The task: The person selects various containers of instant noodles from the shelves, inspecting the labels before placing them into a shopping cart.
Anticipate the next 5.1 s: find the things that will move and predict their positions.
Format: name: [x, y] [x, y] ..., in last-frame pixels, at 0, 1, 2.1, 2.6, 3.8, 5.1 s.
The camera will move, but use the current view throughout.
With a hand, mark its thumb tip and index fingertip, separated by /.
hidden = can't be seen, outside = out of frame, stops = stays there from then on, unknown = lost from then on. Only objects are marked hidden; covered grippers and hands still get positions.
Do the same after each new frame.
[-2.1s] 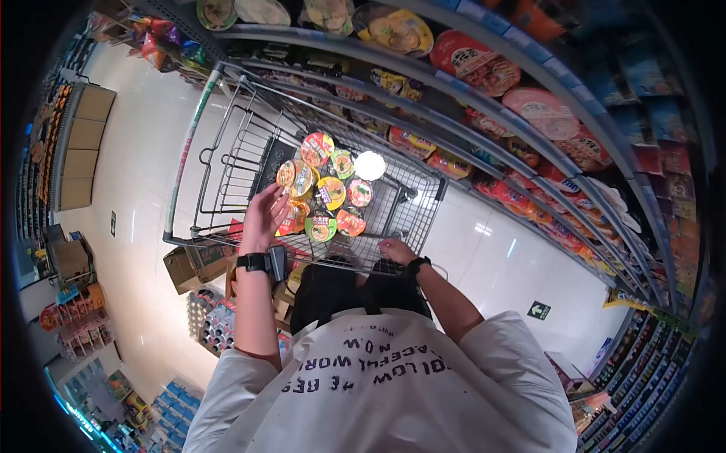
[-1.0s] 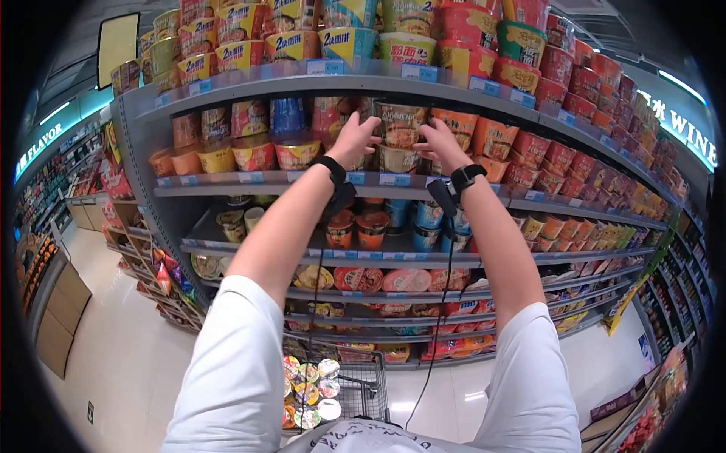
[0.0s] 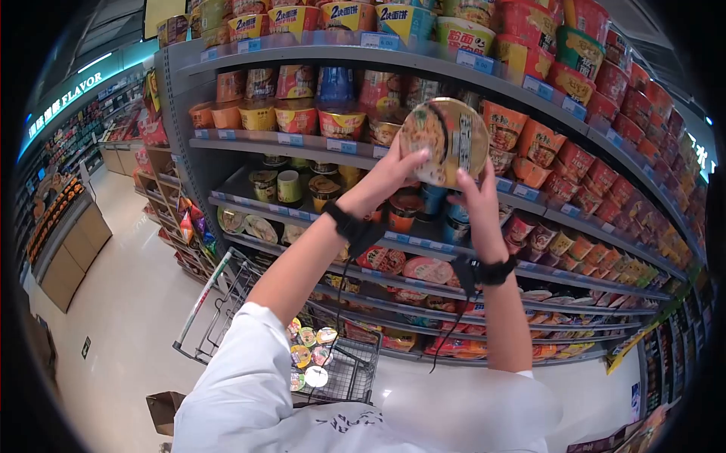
gold instant noodle bowl: [444, 142] [356, 303] [302, 313] [298, 322] [281, 324] [264, 349]
left hand: [426, 152]/[419, 132] [330, 327]/[314, 292] [280, 334]/[288, 311] [275, 330]/[279, 316] [269, 354]/[258, 304] [248, 347]/[257, 317]
right hand: [466, 169]/[472, 152] [372, 339]/[380, 309] [323, 348]/[332, 317] [303, 339]/[325, 307] [296, 350]/[304, 325] [281, 372]/[280, 328]

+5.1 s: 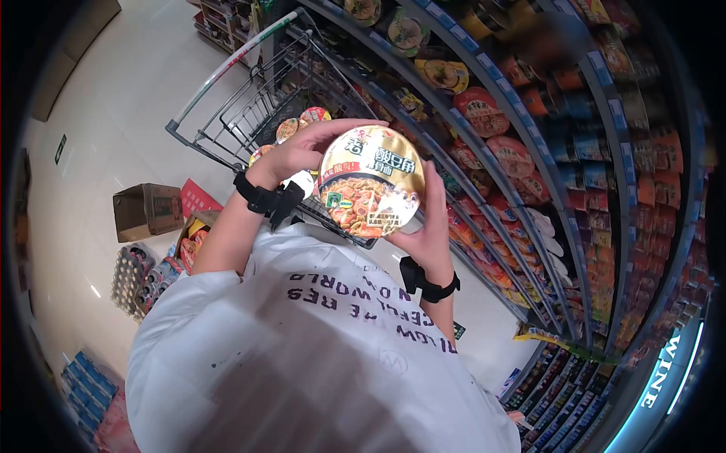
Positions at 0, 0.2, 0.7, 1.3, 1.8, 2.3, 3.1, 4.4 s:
gold instant noodle bowl: [372, 182] [372, 188] [387, 180] [410, 162] [402, 155] [408, 158] [411, 167] [339, 115]
left hand: [341, 168]/[380, 126] [343, 171]/[389, 126] [368, 150]/[382, 126] [374, 135]/[376, 118] [376, 145]/[376, 124] [386, 159]/[389, 126] [388, 151]/[390, 142] [301, 145]/[291, 131]
right hand: [384, 227]/[420, 162] [373, 236]/[387, 178] [436, 198]/[414, 172] [439, 182]/[421, 166] [435, 182]/[426, 166] [435, 178]/[424, 169] [438, 182]/[423, 174] [332, 115]/[332, 112]

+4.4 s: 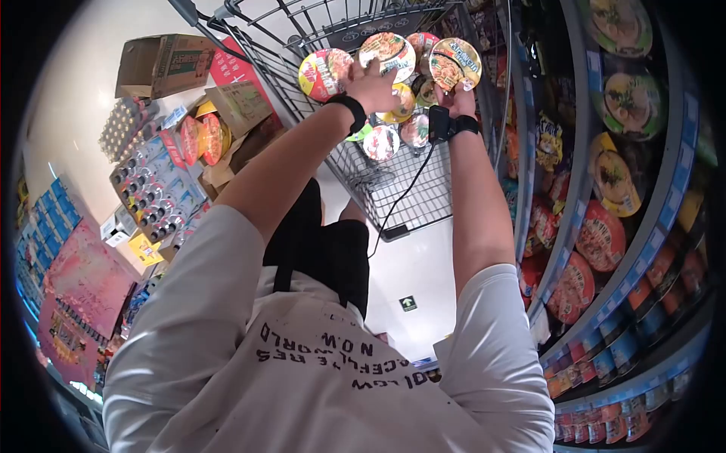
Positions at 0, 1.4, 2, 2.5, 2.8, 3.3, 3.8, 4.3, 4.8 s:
gold instant noodle bowl: [455, 65] [415, 58] stops
left hand: [396, 101]/[393, 68] [347, 166]/[346, 146] [554, 379]/[568, 358] [569, 430]/[583, 415] [607, 380]/[625, 359] [615, 376]/[622, 358] [615, 373]/[625, 358] [612, 377]/[628, 364] [617, 369]/[630, 353]
right hand: [457, 79]/[459, 73] [378, 255]/[381, 234] [384, 266]/[382, 250] [552, 367]/[559, 362] [574, 399]/[583, 395] [589, 385]/[596, 373] [591, 384]/[593, 383] stops

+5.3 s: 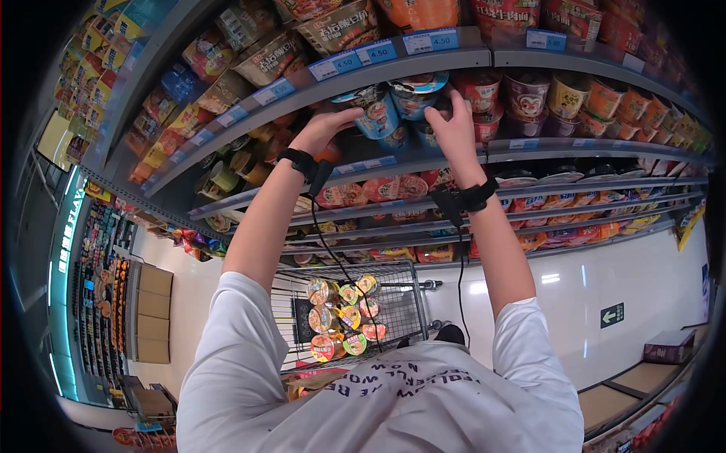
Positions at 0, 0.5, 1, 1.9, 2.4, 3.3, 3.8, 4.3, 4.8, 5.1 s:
blue and black noodle cup: [371, 111] [370, 116] [363, 130] [212, 257] [233, 281] [287, 334] [327, 334] [335, 336] [336, 338] [354, 348]
blue and black noodle cup: [416, 96] [420, 100] [425, 99] [431, 400] [409, 382] [362, 337] [395, 322] [404, 323] [412, 337] [427, 345]
left hand: [359, 109]/[363, 106] [360, 114]/[360, 105] [356, 134]/[349, 112] [212, 267]/[216, 261] unknown
right hand: [430, 109]/[447, 85] [414, 119]/[453, 82] [409, 115]/[450, 80] [412, 410]/[452, 398] unknown

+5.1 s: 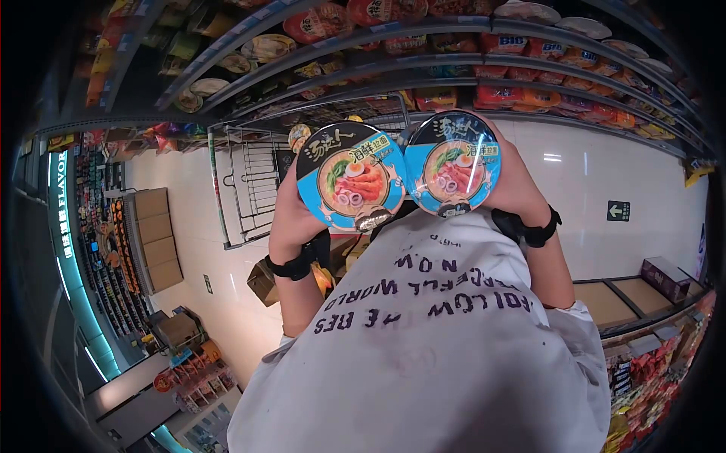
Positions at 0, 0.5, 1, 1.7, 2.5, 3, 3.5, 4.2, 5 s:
blue and black noodle cup: [351, 177] [351, 181] [365, 170] [370, 154] [354, 147] [341, 138] [339, 148] [337, 163] [304, 196]
blue and black noodle cup: [453, 163] [452, 166] [453, 163] [456, 145] [427, 127] [413, 117] [402, 127] [397, 135] [353, 170]
left hand: [353, 208]/[328, 150] [351, 216]/[314, 148] [346, 199]/[340, 145] [324, 141]/[351, 132] [302, 144]/[339, 121] [292, 134]/[332, 111] [294, 148]/[338, 130] [295, 160]/[331, 140] [258, 194]/[303, 166]
right hand: [451, 199]/[458, 112] [458, 191]/[470, 119] [464, 200]/[468, 124] [489, 138]/[471, 112] [456, 116]/[433, 102] [452, 97]/[428, 102] [431, 110]/[412, 117] [430, 112]/[408, 119] [369, 150]/[355, 149]

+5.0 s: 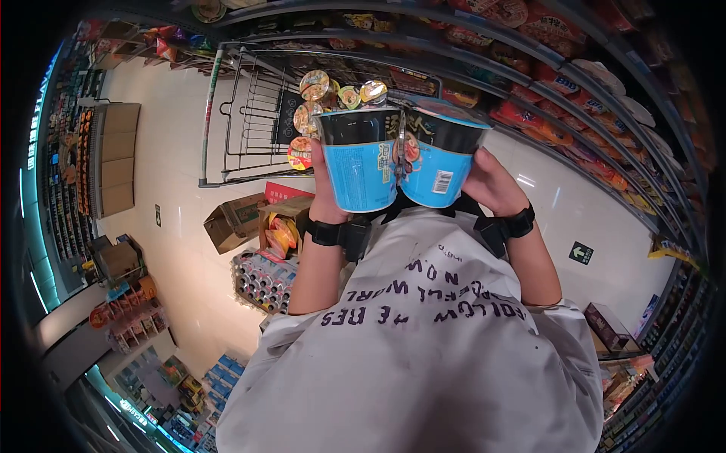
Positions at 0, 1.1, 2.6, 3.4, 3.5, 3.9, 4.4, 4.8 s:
blue and black noodle cup: [360, 157] [299, 111] [380, 145] [391, 152] stops
blue and black noodle cup: [440, 153] [322, 108] [401, 123] [394, 127] [390, 126] [391, 129] [386, 128] [382, 126]
left hand: [304, 137]/[364, 122] [287, 141]/[286, 91] [387, 153]/[371, 133] [383, 154]/[375, 147] [378, 153]/[372, 149] [379, 153]/[370, 153] [352, 131]/[351, 138] [298, 145]/[302, 146]
right hand: [481, 145]/[439, 130] [350, 142]/[373, 107] [412, 128]/[417, 121] [407, 131]/[407, 123] [403, 130]/[404, 122] [405, 131]/[405, 123] [397, 132]/[406, 125] [398, 151]/[400, 153]

